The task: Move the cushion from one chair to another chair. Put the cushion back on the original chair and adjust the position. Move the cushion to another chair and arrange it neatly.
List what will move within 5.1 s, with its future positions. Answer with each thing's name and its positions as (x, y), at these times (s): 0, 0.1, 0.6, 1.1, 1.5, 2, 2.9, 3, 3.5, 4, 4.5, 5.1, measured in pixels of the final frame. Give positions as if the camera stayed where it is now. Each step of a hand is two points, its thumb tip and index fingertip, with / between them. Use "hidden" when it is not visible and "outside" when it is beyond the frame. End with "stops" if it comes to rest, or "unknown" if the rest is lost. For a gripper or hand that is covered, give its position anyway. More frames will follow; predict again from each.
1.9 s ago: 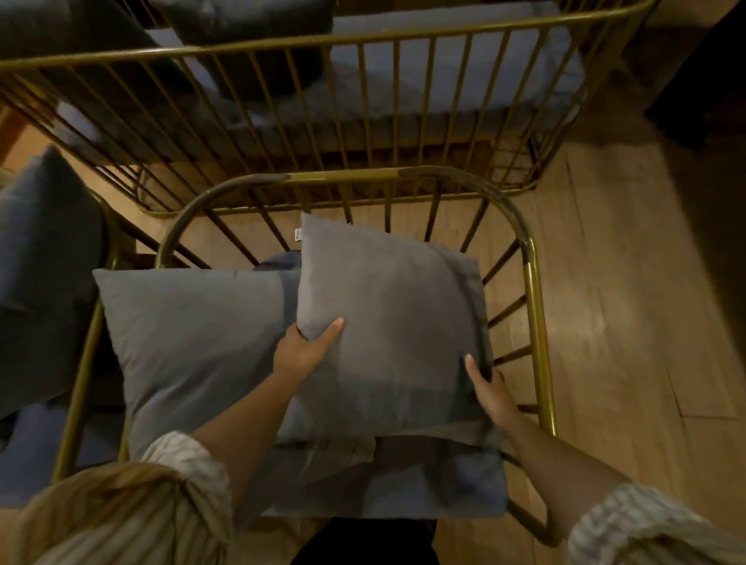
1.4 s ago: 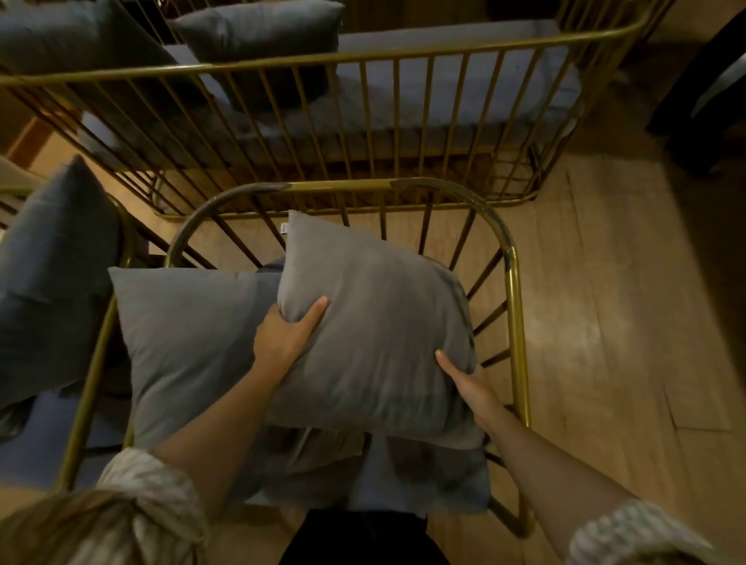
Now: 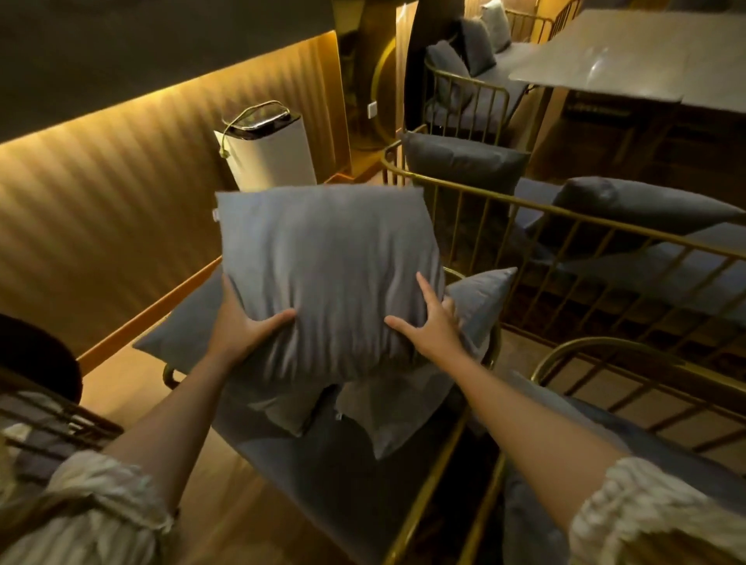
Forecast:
grey cushion with zipper: (329, 285) (341, 314) (347, 319) (342, 310) (342, 310) (342, 310) (342, 310) (342, 310) (342, 310) (342, 310) (346, 326) (361, 338)
grey square cushion: (548, 466) (548, 466) (548, 466) (572, 541) (550, 534) (532, 525) outside outside outside outside stops
left hand: (296, 308)/(232, 266) (311, 344)/(265, 285) (343, 376)/(297, 320) (547, 535)/(519, 476) (607, 528)/(531, 459) (590, 519)/(530, 456) outside/(555, 517) outside/(553, 518) outside/(545, 512) (419, 442)/(394, 411) (289, 338)/(265, 329) (291, 286)/(263, 279)
right hand: (386, 315)/(421, 273) (377, 332)/(409, 292) (411, 366)/(434, 329) outside outside outside outside outside outside (601, 487)/(612, 447) (410, 325)/(435, 309) (389, 292)/(422, 267)

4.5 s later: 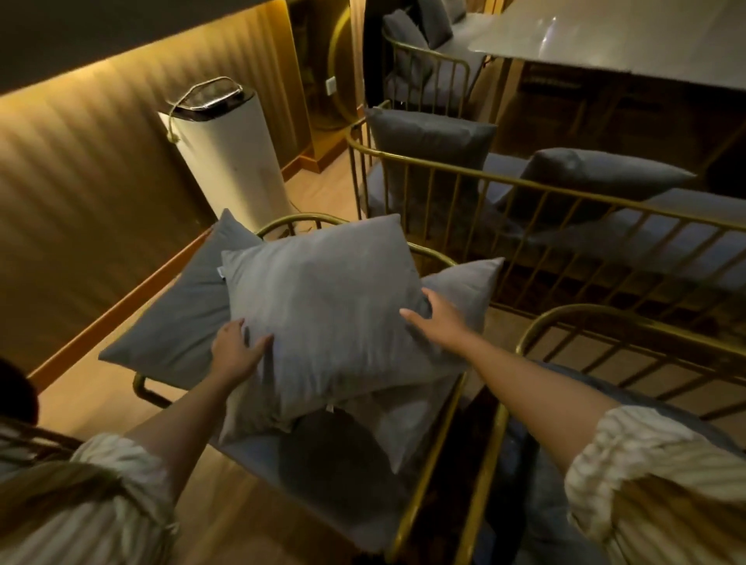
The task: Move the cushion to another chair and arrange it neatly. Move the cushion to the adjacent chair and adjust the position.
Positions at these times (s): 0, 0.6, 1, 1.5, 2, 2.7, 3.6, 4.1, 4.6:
grey cushion with zipper: (326, 315) (342, 323) (427, 276) (729, 376) outside (683, 375) (714, 370) stops
light grey velvet cushion: (425, 379) (425, 379) (425, 379) (425, 379) (425, 379) (425, 379) (425, 379) (410, 347) (412, 355)
left hand: (271, 333)/(243, 325) (268, 277)/(235, 273) (376, 233)/(332, 217) (735, 283)/(643, 297) outside/(719, 271) (675, 329)/(611, 317) (418, 419)/(396, 405) (344, 389)/(332, 384) (360, 327)/(363, 351)
right hand: (398, 309)/(420, 290) (372, 276)/(403, 248) (507, 266)/(547, 228) outside outside outside (566, 397)/(574, 362) (435, 341)/(475, 336) (407, 332)/(470, 330)

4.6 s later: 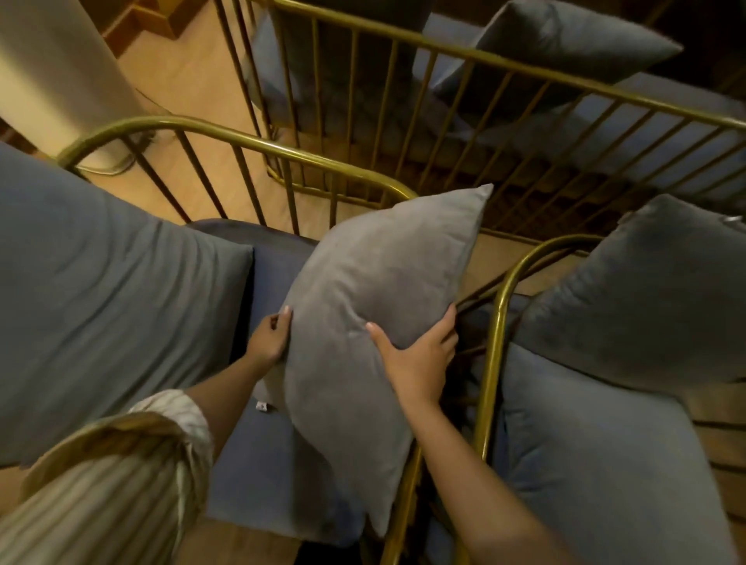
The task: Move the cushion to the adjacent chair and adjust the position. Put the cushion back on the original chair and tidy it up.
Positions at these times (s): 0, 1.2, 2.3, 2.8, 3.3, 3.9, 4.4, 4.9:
light grey velvet cushion: (367, 332) (465, 360) (567, 449) (585, 423) stops
blue-grey wrinkled cushion: (99, 309) (99, 309) (99, 309) (99, 309) (99, 309) (75, 323) (89, 326) (218, 392)
left hand: (288, 304)/(297, 334) (379, 322)/(375, 336) (689, 519)/(575, 430) (379, 467)/(318, 397) outside outside outside (122, 394)/(100, 348)
right hand: (366, 323)/(452, 302) (642, 465)/(672, 402) outside (534, 441)/(576, 379) (206, 406)/(266, 354) (184, 337)/(225, 354) (198, 343)/(229, 347) (283, 416)/(319, 401)

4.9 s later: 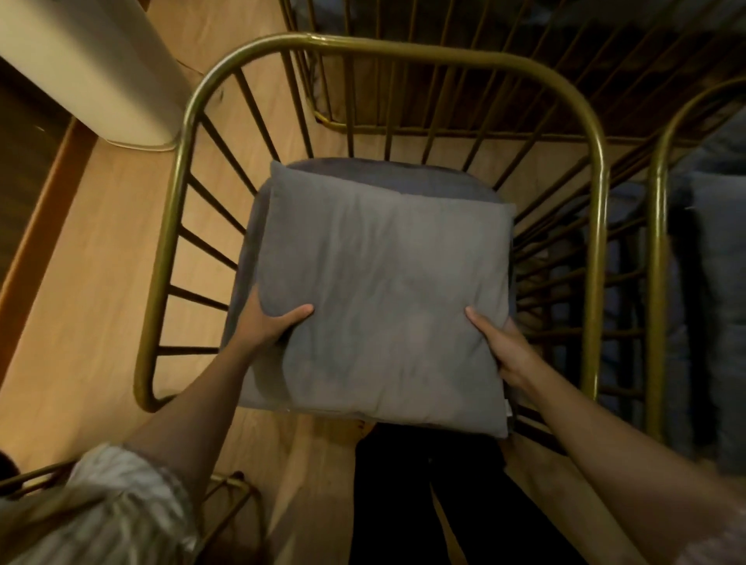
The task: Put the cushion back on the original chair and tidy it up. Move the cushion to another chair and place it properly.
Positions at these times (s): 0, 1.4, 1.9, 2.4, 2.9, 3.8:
light grey velvet cushion: (723, 303) (723, 303) (699, 324) (699, 263) (527, 154) (407, 147)
blue-grey wrinkled cushion: (382, 303) (375, 285) stops
left hand: (315, 307)/(274, 276) outside outside/(740, 292) outside (645, 53)/(515, 109) (356, 117)/(306, 91)
right hand: (465, 305)/(476, 299) outside outside outside outside (493, 115)/(522, 109)

